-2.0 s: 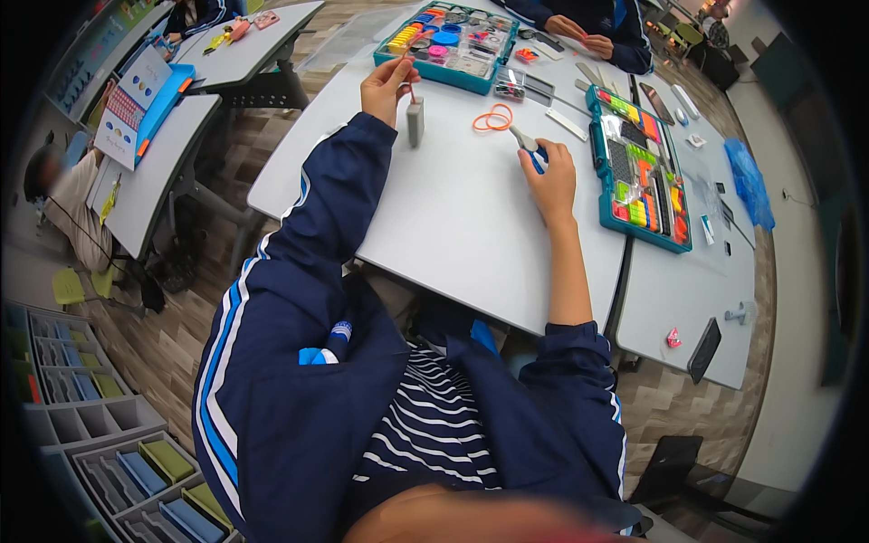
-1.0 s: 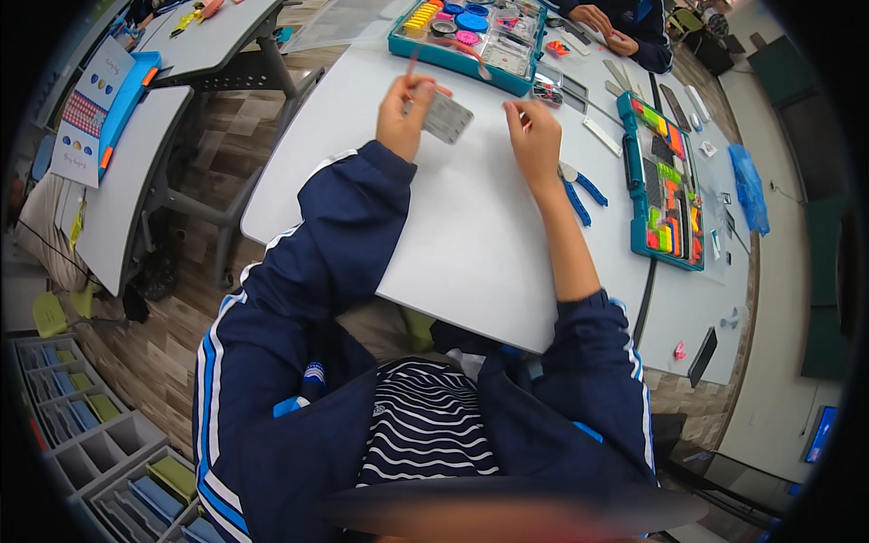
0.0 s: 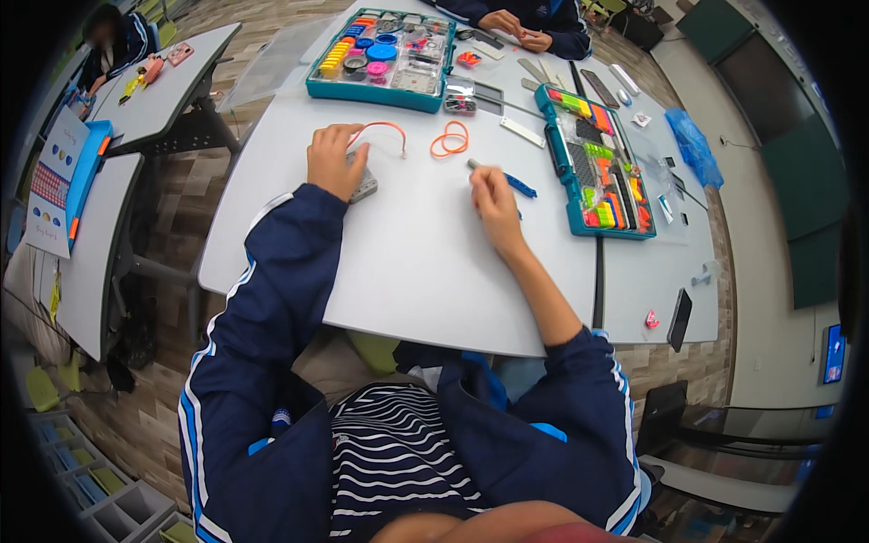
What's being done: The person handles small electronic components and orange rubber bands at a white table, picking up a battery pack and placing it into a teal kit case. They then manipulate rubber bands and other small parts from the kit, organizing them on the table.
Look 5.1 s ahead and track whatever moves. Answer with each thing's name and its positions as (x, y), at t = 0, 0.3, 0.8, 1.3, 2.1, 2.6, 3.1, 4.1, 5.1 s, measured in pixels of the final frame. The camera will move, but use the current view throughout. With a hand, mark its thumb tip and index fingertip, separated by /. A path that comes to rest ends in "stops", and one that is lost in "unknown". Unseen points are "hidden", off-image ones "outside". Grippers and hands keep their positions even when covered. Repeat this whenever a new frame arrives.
blue-handled pliers: (508, 181) (508, 181) (508, 181) (508, 181) (506, 178) (512, 181) (512, 187) (514, 178) (401, 46)
left hand: (370, 145)/(365, 126) (486, 207)/(487, 194) (474, 202)/(474, 187) (475, 204)/(475, 195) (505, 192)/(504, 166) (512, 195)/(514, 173) (512, 201)/(517, 178) (515, 192)/(516, 168) (400, 57)/(403, 40)
right hand: (477, 177)/(472, 180) (487, 200)/(481, 207) (489, 205)/(467, 205) (492, 201)/(477, 207) (547, 193)/(550, 183) (540, 187)/(543, 172) (538, 193)/(540, 182) (562, 174)/(550, 165) (549, 177)/(534, 175)

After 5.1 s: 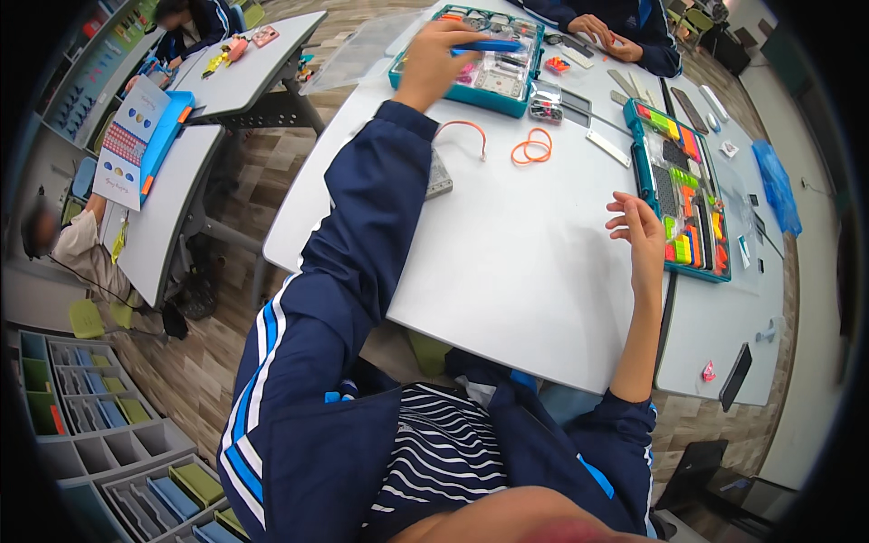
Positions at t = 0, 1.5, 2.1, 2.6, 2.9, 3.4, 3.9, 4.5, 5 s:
grey battery pack with orange wire: (436, 175) (436, 175) (435, 156) (416, 146) (419, 138) (427, 150) (435, 156) (495, 34) (509, 54)
blue-handled pliers: (482, 45) (449, 76) stops
left hand: (483, 55)/(485, 39) (449, 90)/(442, 71) (440, 184)/(429, 128) (425, 160)/(416, 123) (409, 131)/(419, 119) (416, 137)/(440, 137) (428, 147)/(439, 137) (485, 45)/(481, 33) (503, 68)/(505, 55)
right hand: (630, 200)/(615, 195) (548, 213)/(548, 205) (477, 146)/(476, 147) (434, 193)/(441, 192) (442, 180)/(448, 182) (452, 171)/(448, 178) (464, 159)/(444, 181) (470, 138)/(443, 158) (459, 140)/(438, 162)

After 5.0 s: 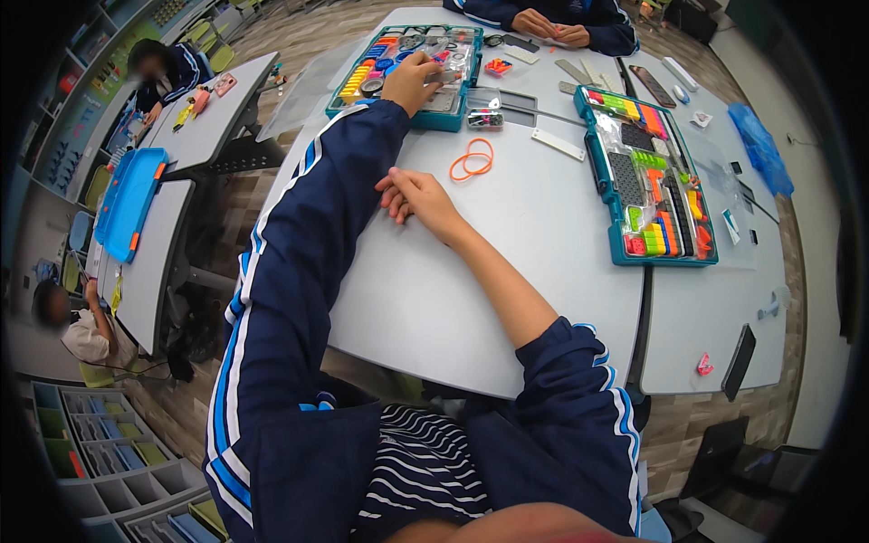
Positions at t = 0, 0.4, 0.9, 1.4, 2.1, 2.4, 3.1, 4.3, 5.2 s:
grey battery pack with orange wire: (437, 68) (420, 57) (413, 64) (433, 77) (434, 73) (423, 46) (427, 69) (432, 68) (439, 78)
left hand: (439, 83)/(440, 68) (416, 44)/(413, 50) (415, 48)/(407, 57) (447, 64)/(437, 73) (441, 57)/(420, 66) (418, 30)/(407, 44) (435, 54)/(422, 55) (436, 52)/(418, 60) (446, 65)/(431, 60)
right hand: (393, 168)/(380, 192) (391, 171)/(379, 191) (389, 180)/(379, 193) (385, 183)/(376, 194) stops

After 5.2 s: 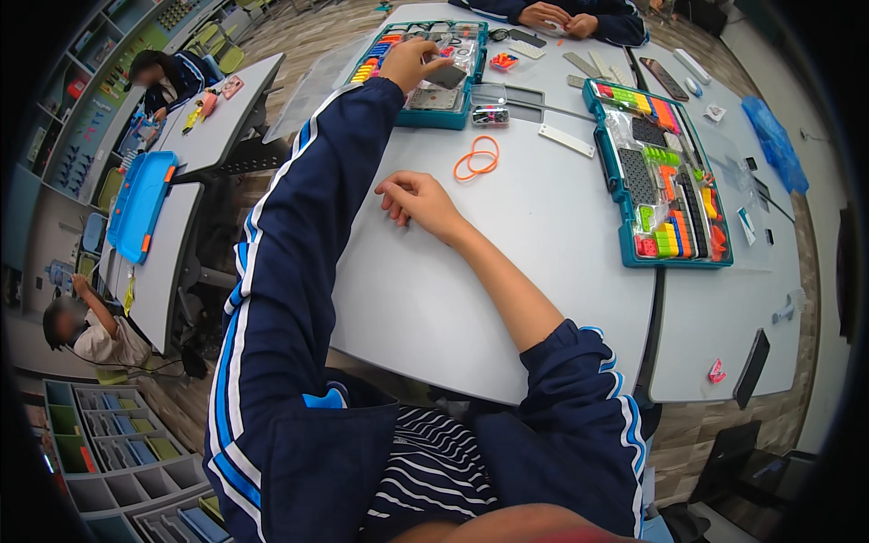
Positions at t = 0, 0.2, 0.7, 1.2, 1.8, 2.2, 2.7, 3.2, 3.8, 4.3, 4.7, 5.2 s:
left hand: (450, 62)/(435, 56) (446, 59)/(433, 59) (448, 57)/(430, 61) (449, 60)/(426, 58) (434, 61)/(420, 60) (424, 78)/(421, 74) (428, 78)/(448, 69) (423, 80)/(440, 72) (423, 76)/(435, 67) (416, 76)/(434, 65) (421, 83)/(434, 77) (415, 74)/(423, 68)

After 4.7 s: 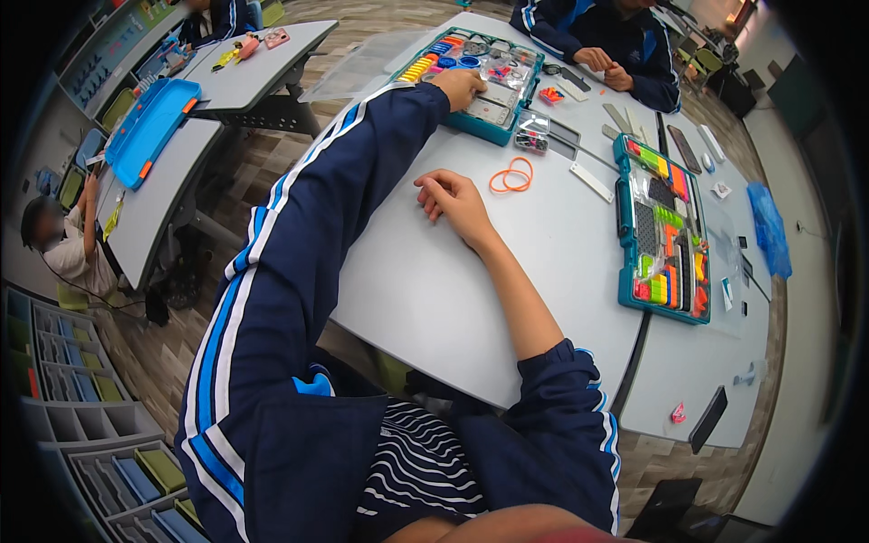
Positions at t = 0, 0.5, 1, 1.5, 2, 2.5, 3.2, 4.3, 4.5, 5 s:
orange rubber bands: (511, 176) (511, 176) (511, 176) (511, 176) (509, 174) (527, 169) (511, 170) (452, 177) stops
left hand: (472, 91)/(484, 89) (467, 82)/(476, 78) (468, 84)/(476, 83) (485, 90)/(495, 84) (437, 159)/(441, 134) (437, 166)/(445, 142) (439, 169)/(449, 147) (451, 160)/(461, 149) (455, 171)/(464, 153) (450, 165)/(456, 151)
right hand: (426, 181)/(417, 188) (427, 181)/(418, 188) (427, 181)/(418, 188) (431, 178)/(424, 182) (493, 177)/(523, 157) (524, 178)/(530, 176) (513, 172)/(512, 166) (467, 165)/(466, 164) (466, 169)/(466, 168) (472, 172)/(466, 177)

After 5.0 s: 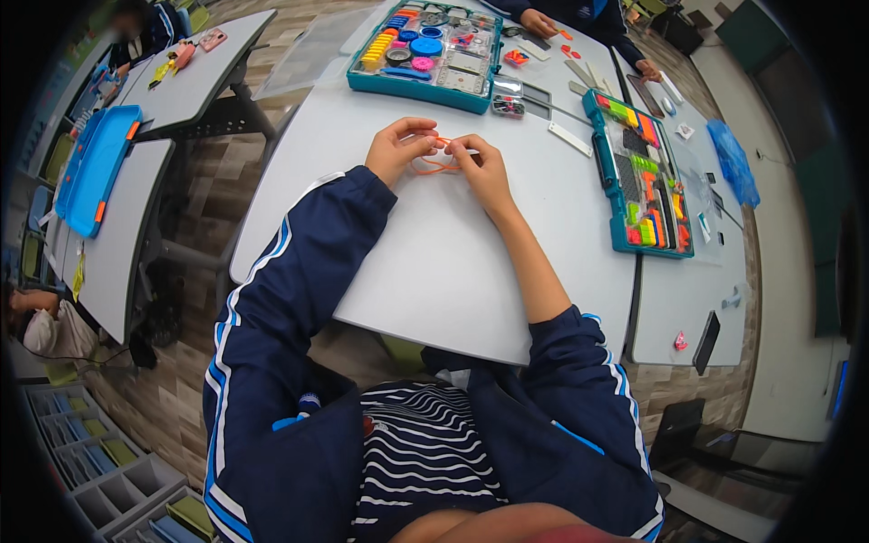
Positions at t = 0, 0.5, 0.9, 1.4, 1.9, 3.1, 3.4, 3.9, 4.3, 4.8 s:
orange rubber bands: (436, 155) (503, 137) (508, 147) (503, 148) (504, 146) (490, 138) (498, 130) (494, 123) (522, 143) (513, 149)
small clear box with dark parts: hidden hidden hidden hidden hidden (520, 51) (534, 157) (518, 157) (520, 176) (510, 176)
left hand: (434, 141)/(435, 125) (495, 129)/(497, 125) (493, 154)/(496, 147) (495, 149)/(497, 149) (493, 145)/(493, 145) (502, 137)/(499, 138) (506, 135)/(509, 133) (513, 170)/(505, 146) (514, 190)/(511, 161) (516, 195)/(511, 162)
right hand: (456, 144)/(449, 149) (531, 117)/(515, 130) (514, 126)/(506, 139) (514, 125)/(505, 147) (541, 110)/(533, 121) (517, 73)/(516, 69) (531, 183)/(528, 177) (520, 178)/(532, 157) (537, 159)/(530, 164) (522, 155)/(522, 163)

